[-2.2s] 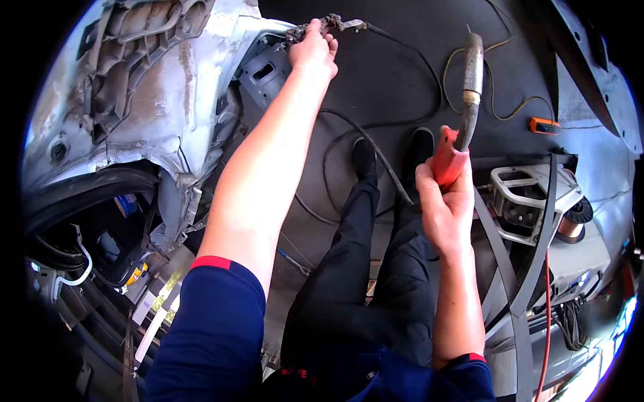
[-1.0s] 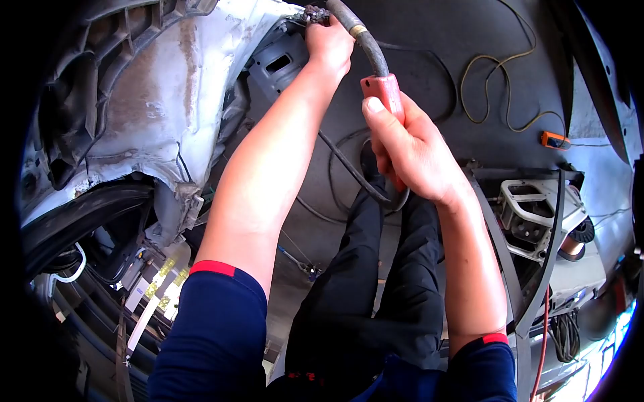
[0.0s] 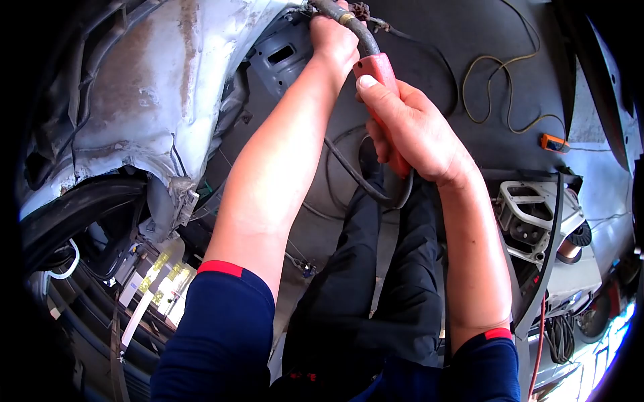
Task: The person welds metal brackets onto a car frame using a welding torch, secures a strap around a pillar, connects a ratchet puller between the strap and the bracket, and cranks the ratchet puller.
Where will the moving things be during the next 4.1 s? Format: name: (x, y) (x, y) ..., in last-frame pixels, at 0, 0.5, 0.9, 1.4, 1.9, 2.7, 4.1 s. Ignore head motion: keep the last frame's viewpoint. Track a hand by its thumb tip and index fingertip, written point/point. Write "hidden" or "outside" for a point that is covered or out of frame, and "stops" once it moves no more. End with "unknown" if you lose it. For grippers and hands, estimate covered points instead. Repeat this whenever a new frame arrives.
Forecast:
welding torch with red handle: (374, 70) (368, 67) (360, 60) (343, 58) stops
slag-covered ground clamp: (359, 13) (360, 11) (372, 2) outside stops
left hand: (343, 2)/(348, 7) outside/(347, 4) outside/(354, 0) outside stops
right hand: (363, 84)/(366, 112) (354, 79)/(356, 105) (349, 75)/(361, 114) (331, 75)/(354, 107) stops

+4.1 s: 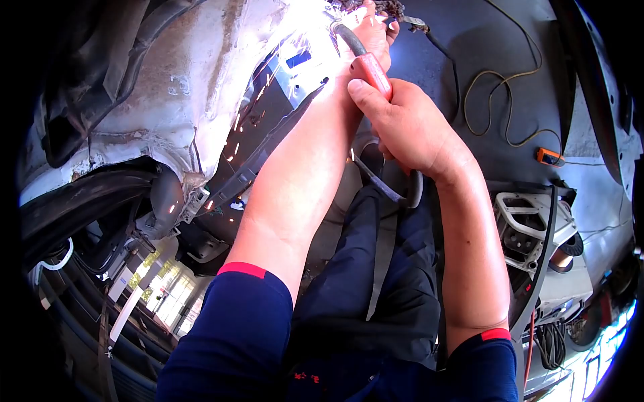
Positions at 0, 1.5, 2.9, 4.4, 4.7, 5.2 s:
welding torch with red handle: (367, 67) (372, 68) (372, 69) (367, 69) (367, 70) (383, 71)
left hand: (368, 8)/(378, 8) (364, 4)/(372, 8) (364, 4)/(374, 7) (365, 3)/(382, 16) (363, 3)/(380, 13) (358, 1)/(361, 3)
right hand: (355, 83)/(374, 114) (364, 87)/(379, 119) (363, 89)/(375, 121) (353, 86)/(372, 114) (354, 84)/(372, 114) (371, 90)/(380, 114)

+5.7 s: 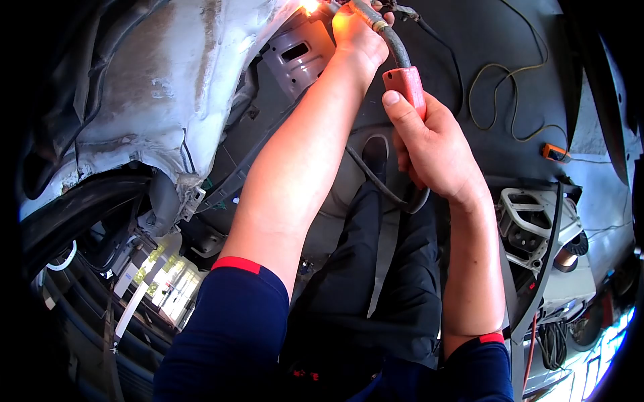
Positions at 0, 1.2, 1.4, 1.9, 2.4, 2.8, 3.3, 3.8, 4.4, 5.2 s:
welding torch with red handle: (404, 82) (417, 81) (418, 82) (429, 91) (471, 158) (454, 220) (390, 328) outside (230, 333) (182, 308)
slag-covered ground clamp: (388, 6) (341, 0) outside outside (361, 1) (361, 1) (361, 1) hidden hidden hidden
left hand: outside outside/(357, 2) outside/(361, 2) (366, 4)/(367, 8) (380, 206)/(386, 204) (358, 235)/(363, 226) (328, 282)/(331, 277) (307, 339)/(302, 336) (236, 326)/(231, 325) (215, 311)/(211, 306)
right hand: (388, 98)/(391, 118) (401, 92)/(401, 112) (403, 93)/(404, 115) (412, 103)/(413, 125) (455, 161)/(449, 154) (428, 218)/(434, 202) (361, 327)/(360, 299) outside (217, 328)/(221, 326) (178, 307)/(184, 302)

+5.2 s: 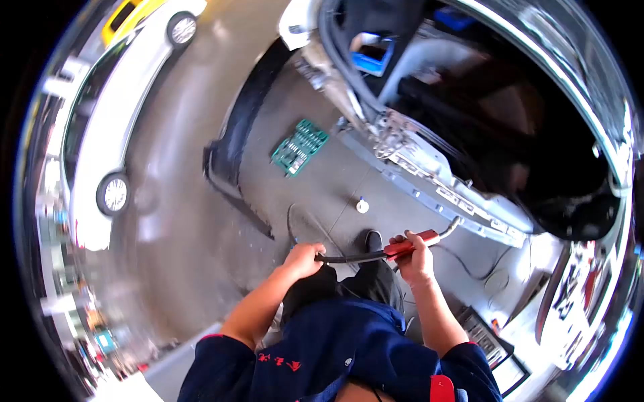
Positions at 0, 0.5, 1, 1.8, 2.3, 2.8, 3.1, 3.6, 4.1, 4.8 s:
welding torch with red handle: (421, 240) (374, 290) (343, 259) (321, 183) (298, 178) (314, 187) (353, 168) (398, 161) (397, 154) (375, 150)
rusty bracket with loop handle: (387, 131) (387, 131) (387, 131) (387, 131) (387, 131) (387, 131) (395, 128) (394, 139) (394, 140) (373, 139)
gray bracket with dark loop handle: hidden (396, 146) (396, 146) (396, 146) (396, 146) (399, 146) (400, 150) (406, 167) (405, 168) (430, 167)
left hand: (323, 263)/(323, 254) (293, 266)/(297, 260) (298, 272)/(305, 264) (333, 212)/(333, 209) (298, 204)/(298, 202) (314, 211)/(313, 207) (343, 187)/(347, 182) (375, 171)/(379, 165) (377, 168)/(380, 160) (359, 163)/(361, 159)
right hand: (410, 233)/(405, 234) (365, 279)/(362, 279) (327, 252)/(334, 248) (385, 164)/(380, 166) (386, 152)/(389, 160) (387, 150)/(401, 154) (399, 154)/(395, 159) (385, 167)/(388, 167) (397, 173)/(393, 172) (435, 174)/(427, 173)

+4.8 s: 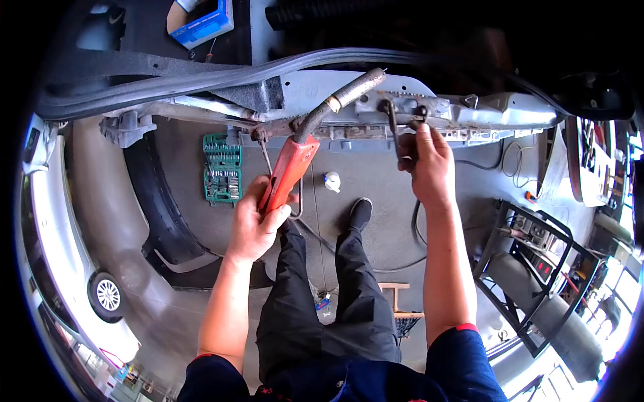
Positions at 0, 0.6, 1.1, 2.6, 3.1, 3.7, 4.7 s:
welding torch with red handle: (296, 157) (313, 159) (318, 233) (335, 249) (330, 248) (317, 246) (310, 240)
rusty bracket with loop handle: (277, 141) (284, 136) (280, 186) (229, 148) (228, 147) (233, 143) (243, 147)
left hand: (288, 205)/(285, 189) (297, 213)/(293, 193) (276, 259)/(277, 230) (211, 179)/(217, 176) (228, 196)/(204, 167) (242, 190)/(221, 168) (255, 194)/(229, 172)
right hand: (424, 125)/(407, 127) (431, 159)/(432, 150) (282, 243)/(292, 230) (315, 263)/(324, 239) (311, 261)/(320, 237) (296, 262)/(308, 236) (292, 259)/(301, 234)

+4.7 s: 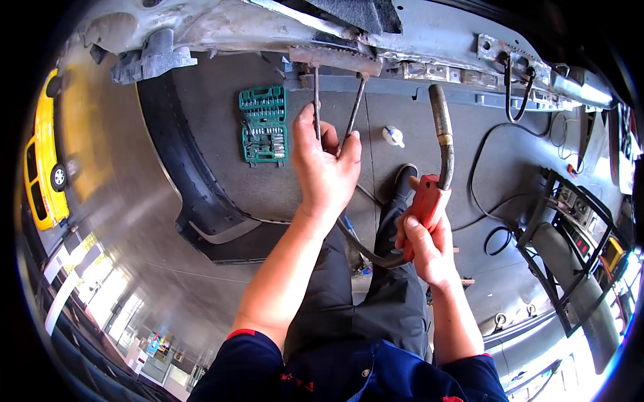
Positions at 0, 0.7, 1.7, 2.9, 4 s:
welding torch with red handle: (430, 194) (436, 187) (424, 151) (404, 130) (402, 133)
left hand: (355, 135)/(321, 105) (361, 132)/(327, 103) (360, 131)/(330, 107) (364, 130)/(345, 114) (358, 131)/(340, 119)
right hand: (410, 218)/(413, 187) (442, 214)/(422, 173) (426, 160)/(413, 181) (401, 138)/(394, 172) (398, 143)/(391, 173)

